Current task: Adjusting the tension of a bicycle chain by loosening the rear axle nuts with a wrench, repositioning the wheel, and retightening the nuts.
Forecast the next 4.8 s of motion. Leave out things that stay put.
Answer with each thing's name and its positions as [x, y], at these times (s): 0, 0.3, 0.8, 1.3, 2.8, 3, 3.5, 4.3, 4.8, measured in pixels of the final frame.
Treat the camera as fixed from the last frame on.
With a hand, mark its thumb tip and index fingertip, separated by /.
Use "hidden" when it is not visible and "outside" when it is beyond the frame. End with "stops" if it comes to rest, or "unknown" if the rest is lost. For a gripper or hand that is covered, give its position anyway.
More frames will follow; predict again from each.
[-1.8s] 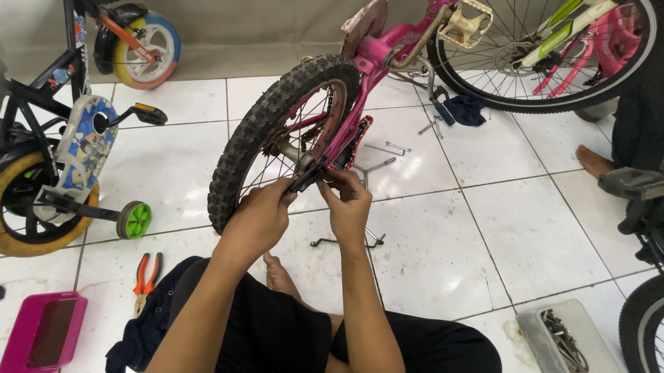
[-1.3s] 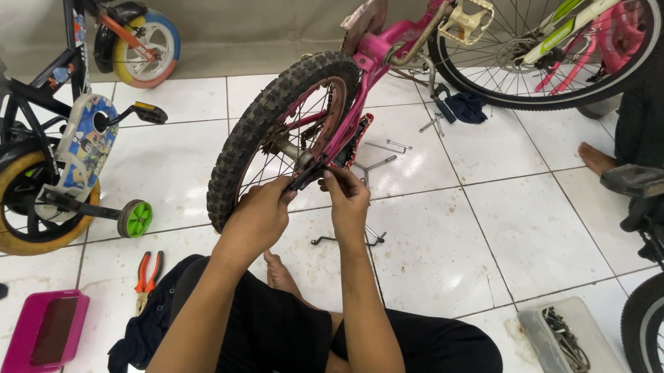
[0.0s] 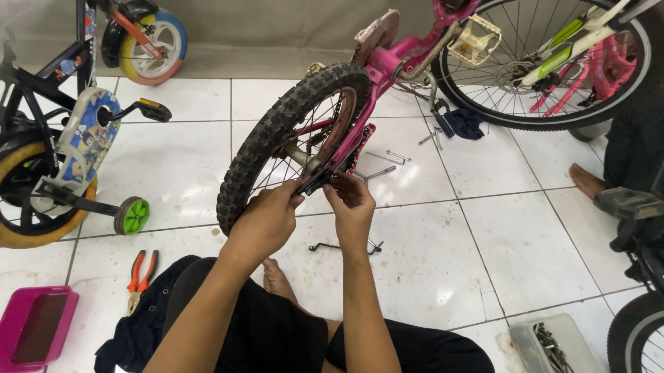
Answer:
right hand: [321, 186]/[334, 176] [321, 187]/[331, 176] [327, 181]/[332, 177] [319, 184]/[330, 174] [328, 181]/[329, 176] [322, 190]/[328, 177] [337, 176]/[333, 177] [328, 179]/[331, 176] [322, 186]/[332, 177]

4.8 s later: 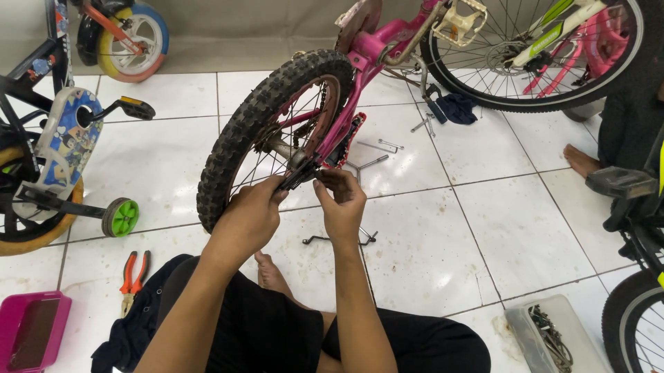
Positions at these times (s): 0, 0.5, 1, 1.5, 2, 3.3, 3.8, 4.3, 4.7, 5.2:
black metal kickstand: [298, 175] [298, 178] [290, 184] [290, 183] [291, 181] [297, 176] [293, 176] [335, 194] [379, 202] [404, 190]
small axle nut: hidden hidden hidden [319, 178] [321, 178] [370, 281] [370, 281] [370, 281] [370, 281] [398, 242]
left hand: [277, 193]/[285, 190] [278, 193]/[287, 190] [280, 196]/[287, 192] [280, 196]/[285, 190] [280, 197]/[286, 188] [283, 194]/[288, 186] [288, 195]/[291, 184] [313, 214]/[309, 222] [350, 219]/[340, 231] [346, 212]/[339, 230]
right hand: [313, 182]/[322, 172] [319, 175]/[320, 172] [314, 182]/[321, 179] [322, 180]/[329, 170] [315, 186]/[328, 171] [319, 180]/[325, 175] [335, 192]/[332, 188] [348, 176]/[340, 172] [387, 188]/[380, 195] [360, 269]/[364, 256]

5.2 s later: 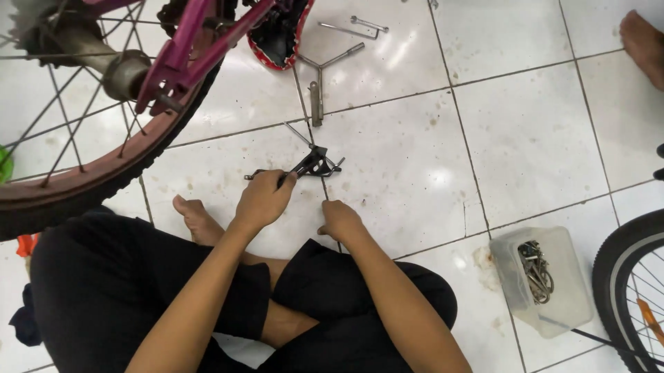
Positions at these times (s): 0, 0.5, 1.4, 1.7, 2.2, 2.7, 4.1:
black metal kickstand: [306, 166] [345, 172] [281, 229] stops
small axle nut: [352, 209] [384, 173] [416, 216] [426, 230] [426, 230] [426, 230] hidden
pink-rimmed wheel with knobby tire: [88, 52] [88, 52] [88, 52] [88, 52] [252, 137] [288, 174] [323, 191]
pink child's bicycle frame: [192, 36] [192, 36] [192, 36] [192, 36] outside outside [310, 8]
left hand: [291, 173]/[286, 194] [332, 192]/[329, 186] [318, 199]/[321, 190] [254, 344]/[256, 327] [249, 109]/[253, 48] [243, 140]/[263, 91] [283, 171]/[291, 138]
right hand: [322, 231]/[328, 216] [380, 178]/[383, 169] [367, 182]/[368, 172] [297, 182]/[314, 150] [289, 124]/[303, 120] [300, 147]/[324, 142] [317, 263]/[343, 219]

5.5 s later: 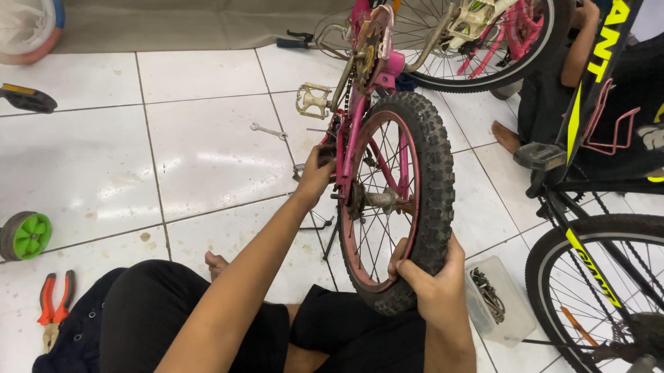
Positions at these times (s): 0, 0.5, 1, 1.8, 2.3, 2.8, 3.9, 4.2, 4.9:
pink-rimmed wheel with knobby tire: [394, 201] [396, 201] [394, 205] [394, 210] [402, 235] [400, 231] [398, 235] stops
rusty bicycle chain: [343, 114] [343, 114] [335, 200] [336, 218] [330, 221] [330, 224] [329, 219] [330, 230] [327, 234]
left hand: [335, 161]/[334, 145] [340, 178]/[332, 162] [340, 207]/[337, 183] [343, 221]/[344, 220] [322, 235]/[331, 219] [326, 232]/[323, 226] [325, 225]/[319, 222] [332, 259]/[326, 227] [338, 241]/[330, 222]
right hand: [402, 264]/[411, 231] [403, 266]/[411, 231] [405, 267]/[412, 232] [406, 263]/[410, 223] [422, 307]/[430, 271] [411, 297]/[414, 266] [413, 294]/[418, 268] [409, 290]/[412, 263] [409, 284]/[414, 257]

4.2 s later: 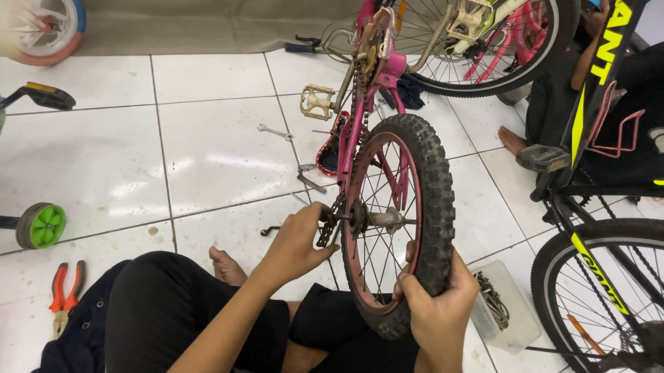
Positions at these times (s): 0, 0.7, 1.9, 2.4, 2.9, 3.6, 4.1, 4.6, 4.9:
rusty bicycle chain: [332, 214] [329, 218] [348, 222] [345, 211] [341, 224] stops
left hand: [334, 250]/[329, 218] [341, 232]/[333, 214] [361, 258]/[355, 222] [339, 226]/[342, 218] [345, 271]/[345, 218] [324, 260]/[339, 248] [322, 241]/[334, 225] [331, 251]/[342, 238] [336, 253]/[346, 236]
right hand: [407, 276]/[410, 250] [408, 271]/[413, 245] [407, 268]/[410, 246] [412, 261]/[415, 240] [405, 260]/[409, 239] [404, 262]/[408, 238] [412, 261]/[414, 236] [415, 260]/[419, 232] [403, 257]/[408, 232]

